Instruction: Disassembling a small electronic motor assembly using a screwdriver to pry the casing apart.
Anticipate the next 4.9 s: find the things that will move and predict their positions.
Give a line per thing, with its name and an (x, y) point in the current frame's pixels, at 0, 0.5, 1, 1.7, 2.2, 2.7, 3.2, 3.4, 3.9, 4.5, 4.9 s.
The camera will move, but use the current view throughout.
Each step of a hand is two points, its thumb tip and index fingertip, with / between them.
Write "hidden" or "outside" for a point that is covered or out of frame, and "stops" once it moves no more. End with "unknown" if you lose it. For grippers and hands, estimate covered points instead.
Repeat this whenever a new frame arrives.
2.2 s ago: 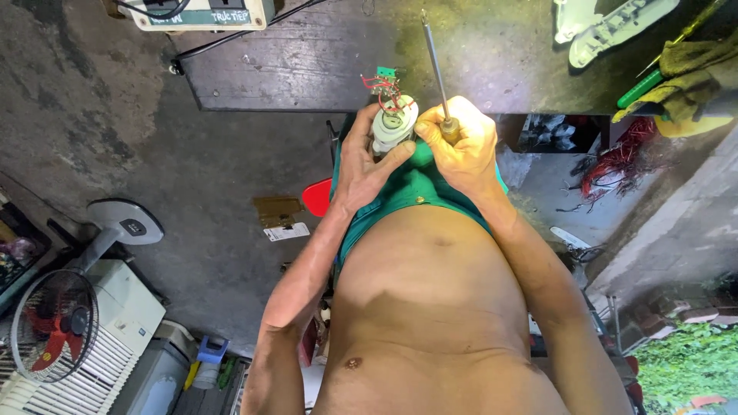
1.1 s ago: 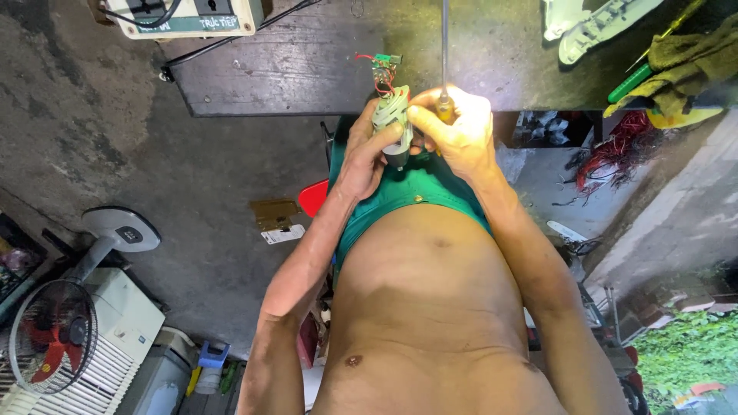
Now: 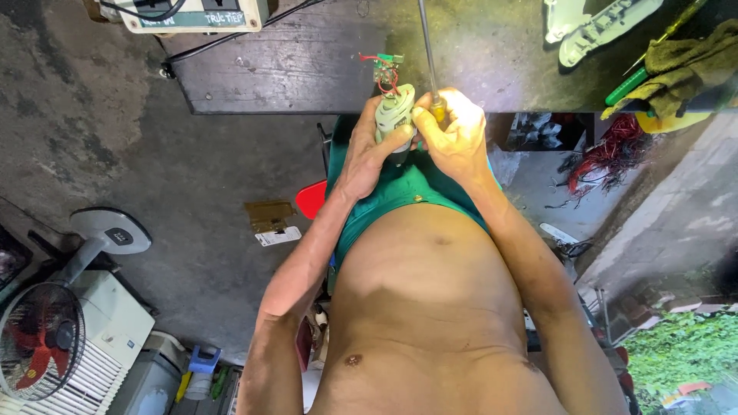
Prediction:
white motor assembly with wired circuit board: (394, 118) (380, 114) (362, 84) (364, 85) (369, 85) (376, 85) (372, 86) (375, 90) (376, 96) (379, 95) (383, 97)
long yellow-handled flat screwdriver: (434, 83) (443, 80) (452, 146) (451, 147) (446, 145) (467, 145) (473, 150) (476, 152) (469, 157) (464, 160) (461, 160)
left hand: (408, 128)/(402, 101) (393, 113)/(390, 96) (388, 93)/(371, 71) (392, 95)/(375, 72) (397, 94)/(376, 73) (398, 103)/(380, 72) (399, 106)/(384, 75) (401, 109)/(385, 85) stops
right hand: (417, 110)/(413, 111) (428, 117)/(436, 96) (472, 176)/(481, 154) (468, 178)/(476, 153) (470, 182)/(483, 175) (493, 176)/(521, 168) (495, 174)/(517, 174) (493, 179)/(518, 168) (488, 182)/(502, 192) (481, 182)/(480, 177) (478, 173)/(482, 181)

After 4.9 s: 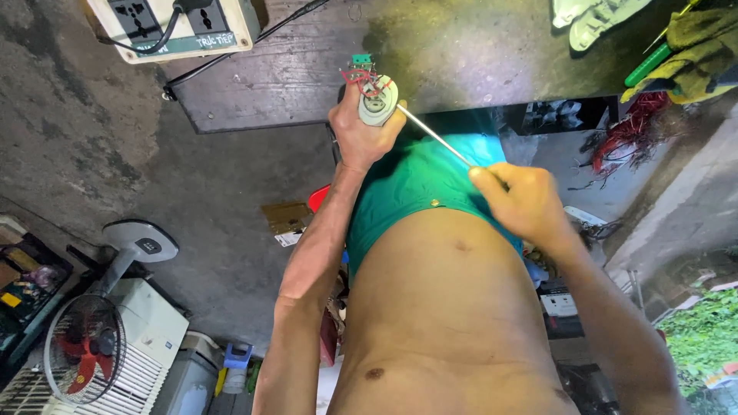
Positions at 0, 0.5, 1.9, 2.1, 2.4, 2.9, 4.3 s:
white motor assembly with wired circuit board: (377, 101) (375, 99) (373, 98) (373, 101) (372, 102) (377, 102) (356, 100)
long yellow-handled flat screwdriver: (461, 159) (465, 157) (465, 154) (468, 149) (462, 155) (461, 160) (482, 159)
left hand: (400, 107)/(380, 87) (399, 105)/(380, 84) (396, 106)/(375, 84) (395, 106)/(376, 89) (396, 107)/(377, 89) (398, 107)/(378, 86) (377, 105)/(364, 81)
right hand: (480, 171)/(485, 179) (479, 172)/(489, 170) (477, 186)/(493, 160) (485, 165)/(497, 153) (481, 166)/(480, 176) (480, 165)/(477, 198) (494, 189)/(506, 170)

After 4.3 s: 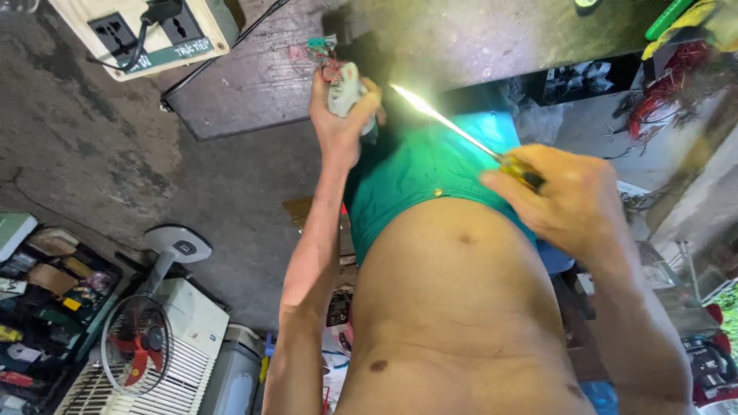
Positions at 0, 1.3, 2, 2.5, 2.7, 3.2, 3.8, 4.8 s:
white motor assembly with wired circuit board: (347, 95) (411, 150) (374, 109) (353, 88) (352, 88) (361, 88) (363, 89) (357, 84)
long yellow-handled flat screwdriver: (481, 146) (468, 89) (484, 95) (455, 136) (455, 141) (455, 142) (456, 143) (448, 140)
left hand: (369, 98)/(354, 74) (398, 114)/(432, 141) (391, 118)/(376, 82) (385, 94)/(362, 71) (385, 93)/(359, 74) (386, 93)/(357, 73) (384, 90)/(359, 73) (379, 88)/(355, 72)
right hand: (495, 179)/(508, 157) (428, 125)/(452, 125) (479, 135)/(494, 105) (476, 154)/(480, 131) (476, 159)/(478, 138) (469, 152)/(474, 130) (472, 151)/(483, 140) (465, 160)/(477, 170)

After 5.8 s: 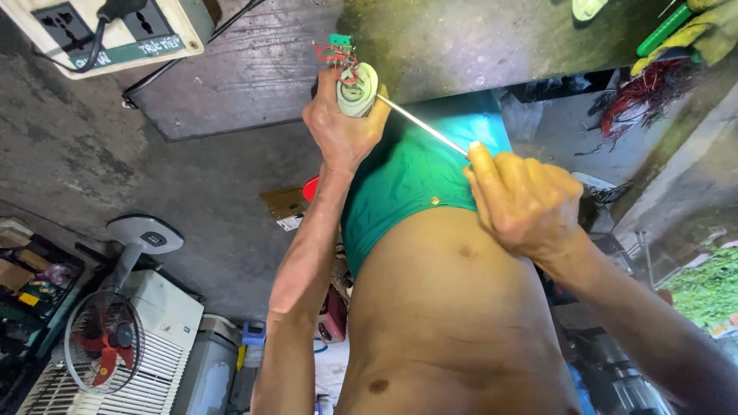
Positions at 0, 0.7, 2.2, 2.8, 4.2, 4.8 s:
white motor assembly with wired circuit board: (356, 90) (356, 91) (344, 83) (359, 79) (362, 75) (344, 101)
long yellow-handled flat screwdriver: (457, 149) (456, 145) (490, 164) (446, 178) (431, 146) (554, 149)
left hand: (379, 88)/(354, 73) (373, 95)/(355, 75) (372, 98)/(340, 63) (384, 92)/(361, 60) (378, 85)/(357, 56) (335, 91)/(341, 68)
right hand: (476, 160)/(479, 137) (467, 169)/(473, 146) (484, 176)/(499, 149) (463, 173)/(455, 154) (447, 179)/(435, 147) (543, 176)/(556, 134)

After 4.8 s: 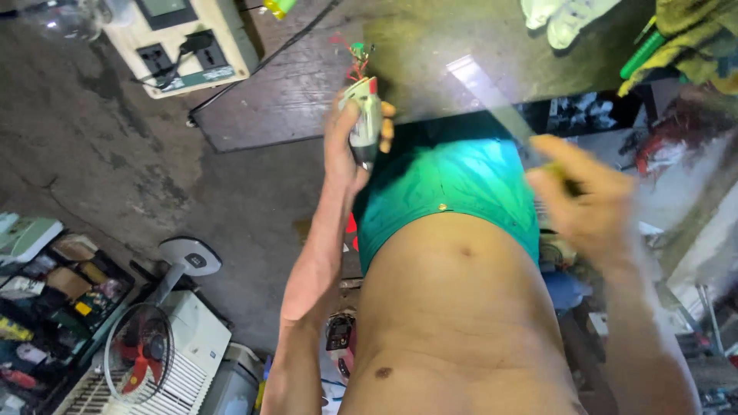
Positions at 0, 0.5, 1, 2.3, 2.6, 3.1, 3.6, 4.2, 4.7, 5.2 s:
white motor assembly with wired circuit board: (363, 118) (402, 137) (416, 129) (429, 123) (394, 111) (399, 103) (398, 121) (406, 117) (407, 139) (411, 143)
long yellow-handled flat screwdriver: (526, 136) (694, 59) (710, 49) (702, 39) stops
left hand: (356, 108)/(362, 91) (373, 121)/(431, 115) (391, 119)/(429, 102) (446, 151)/(427, 110) (419, 134)/(400, 100) (405, 125)/(398, 83) (411, 142)/(400, 99) (407, 143)/(418, 112) (402, 122)/(423, 128) (409, 135)/(432, 141)
right hand: (539, 177)/(547, 139) (662, 80)/(704, 45) (674, 67)/(720, 31) (433, 129)/(443, 128) (450, 142)/(457, 121) (478, 278)/(473, 273) (453, 232)/(463, 235) (443, 139)/(449, 81) (462, 95)/(457, 80) (461, 102)/(455, 63)

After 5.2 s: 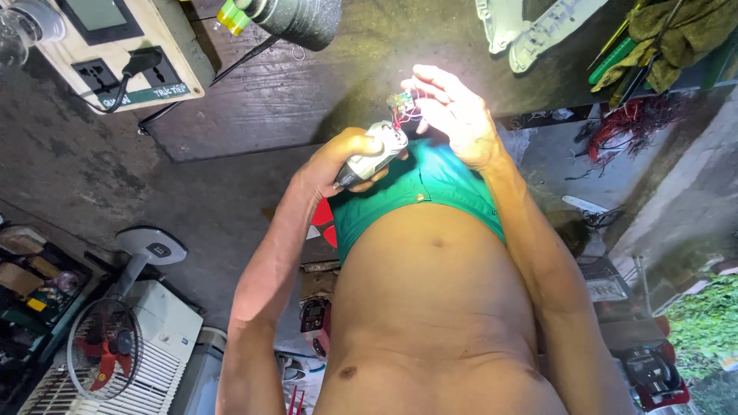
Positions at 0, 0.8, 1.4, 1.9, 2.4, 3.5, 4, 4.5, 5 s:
white motor assembly with wired circuit board: (375, 153) (376, 124) (376, 110) (376, 108) (377, 104) (378, 120) (382, 106) (373, 101) (373, 101)
left hand: (373, 147)/(396, 151) (374, 152)/(376, 110) (367, 136)/(375, 93) (366, 137)/(375, 91) (370, 133)/(372, 88) (366, 142)/(378, 102) (373, 140)/(376, 85) (182, 140)/(176, 135) (55, 36)/(25, 9)
right hand: (425, 113)/(419, 72) (430, 105)/(422, 75) (434, 106)/(431, 87) (442, 91)/(435, 90) (442, 112)/(441, 106) (421, 113)/(419, 87) (436, 105)/(446, 73) (495, 100)/(499, 82) (527, 133)/(530, 122)

